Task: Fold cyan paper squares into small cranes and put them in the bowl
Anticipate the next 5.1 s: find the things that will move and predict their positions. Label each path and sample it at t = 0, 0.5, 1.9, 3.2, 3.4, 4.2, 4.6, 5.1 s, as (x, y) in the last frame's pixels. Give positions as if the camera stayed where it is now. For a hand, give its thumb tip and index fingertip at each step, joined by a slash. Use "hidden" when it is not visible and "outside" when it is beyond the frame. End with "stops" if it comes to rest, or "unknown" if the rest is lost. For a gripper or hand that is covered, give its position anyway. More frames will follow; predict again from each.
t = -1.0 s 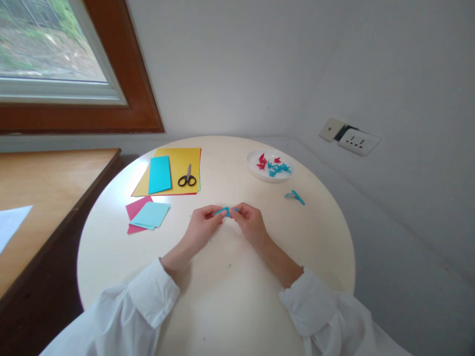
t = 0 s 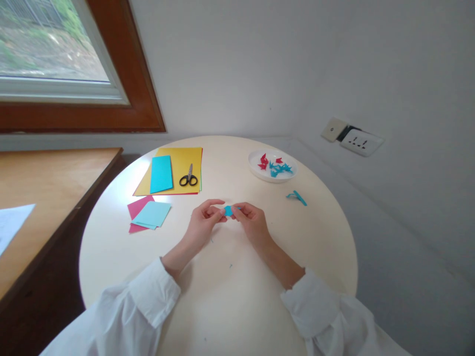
left hand: (227, 210)/(225, 204) (224, 207)/(224, 208) (226, 209)/(226, 210) (228, 211)/(227, 210) (228, 212)/(228, 208) (225, 209)/(224, 209) (225, 210)/(225, 209) (225, 208)/(210, 206)

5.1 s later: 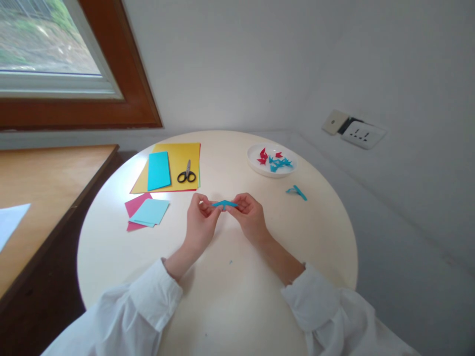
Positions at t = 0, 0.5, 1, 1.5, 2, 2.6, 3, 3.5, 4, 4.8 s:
left hand: (224, 205)/(208, 204) (227, 206)/(227, 206) (225, 206)/(225, 211) stops

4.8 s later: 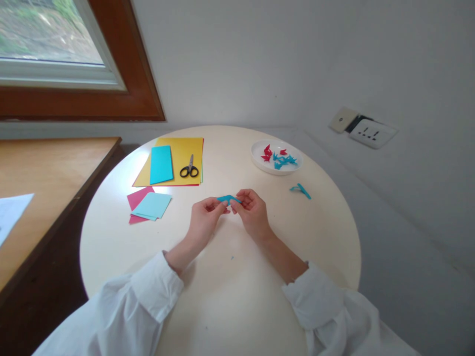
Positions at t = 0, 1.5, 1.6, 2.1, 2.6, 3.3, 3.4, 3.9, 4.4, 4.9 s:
small folded cyan paper: (229, 199) (223, 200) (223, 199) (227, 201) (224, 208) (224, 208) (224, 208) (227, 200) stops
left hand: (229, 203)/(228, 208) (229, 199)/(229, 206) (229, 199)/(229, 205) (227, 202)/(228, 190) (228, 205)/(224, 197) (227, 208)/(223, 198) (228, 208)/(224, 198) (231, 204)/(228, 203) (226, 203)/(227, 203) (227, 202)/(225, 206)
right hand: (231, 200)/(238, 197) (231, 200)/(233, 198) (235, 198)/(236, 197) (230, 206)/(229, 196) (227, 209)/(224, 207) (225, 209)/(226, 208) (224, 208)/(226, 209) (230, 201)/(232, 204) stops

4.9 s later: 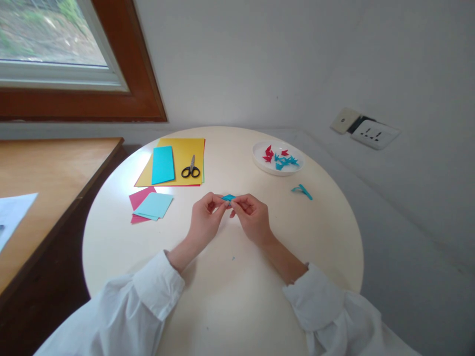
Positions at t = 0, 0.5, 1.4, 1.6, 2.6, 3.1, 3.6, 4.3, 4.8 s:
small folded cyan paper: (229, 198) (229, 198) (230, 199) (230, 198) (231, 199) (229, 201) (229, 203) (231, 205) (233, 208)
left hand: (228, 202)/(226, 207) (228, 201)/(225, 206) (229, 203)/(229, 205) (229, 203)/(228, 205) (231, 204)/(221, 206) (231, 203)/(228, 209) (233, 204)/(228, 214) (235, 200)/(230, 215) (235, 200)/(228, 219)
right hand: (230, 203)/(233, 204) (231, 202)/(234, 205) (232, 202)/(233, 205) (231, 202)/(233, 204) (232, 203)/(243, 205) (230, 204)/(242, 204) (230, 199)/(236, 217) stops

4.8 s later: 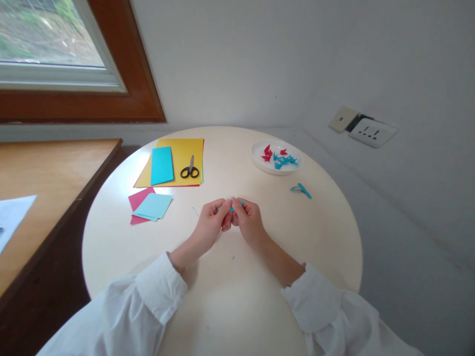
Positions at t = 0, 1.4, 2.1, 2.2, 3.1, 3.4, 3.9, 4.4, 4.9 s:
small folded cyan paper: (232, 209) (234, 207) (232, 200) stops
left hand: (234, 200)/(227, 220) (237, 202)/(226, 217) (231, 199)/(228, 199) (230, 199)/(228, 199) (230, 203)/(228, 203) (229, 203)/(228, 204) (229, 204)/(228, 204) (230, 203)/(228, 205) (230, 203)/(223, 207)
right hand: (230, 198)/(236, 217) (238, 195)/(235, 208) (234, 201)/(234, 201) stops

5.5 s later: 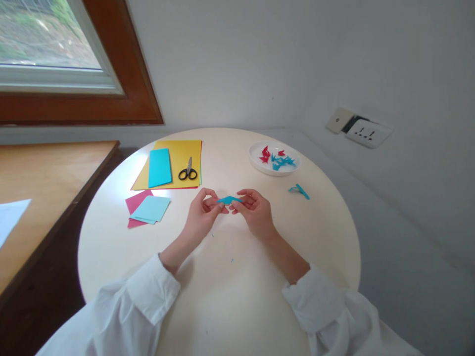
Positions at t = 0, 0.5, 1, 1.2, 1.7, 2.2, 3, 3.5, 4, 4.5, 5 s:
small folded cyan paper: (228, 200) (225, 200) (221, 204) (227, 206) (229, 211) (228, 205) stops
left hand: (228, 203)/(216, 199) (229, 202)/(232, 208) (227, 202)/(225, 211) (229, 207)/(225, 218) (227, 209)/(225, 208) (222, 202)/(226, 201) (231, 205)/(227, 203) stops
right hand: (231, 202)/(238, 196) (226, 204)/(235, 206) (233, 201)/(231, 195) (230, 209)/(226, 199) (229, 215)/(226, 205) (231, 206)/(232, 206) stops

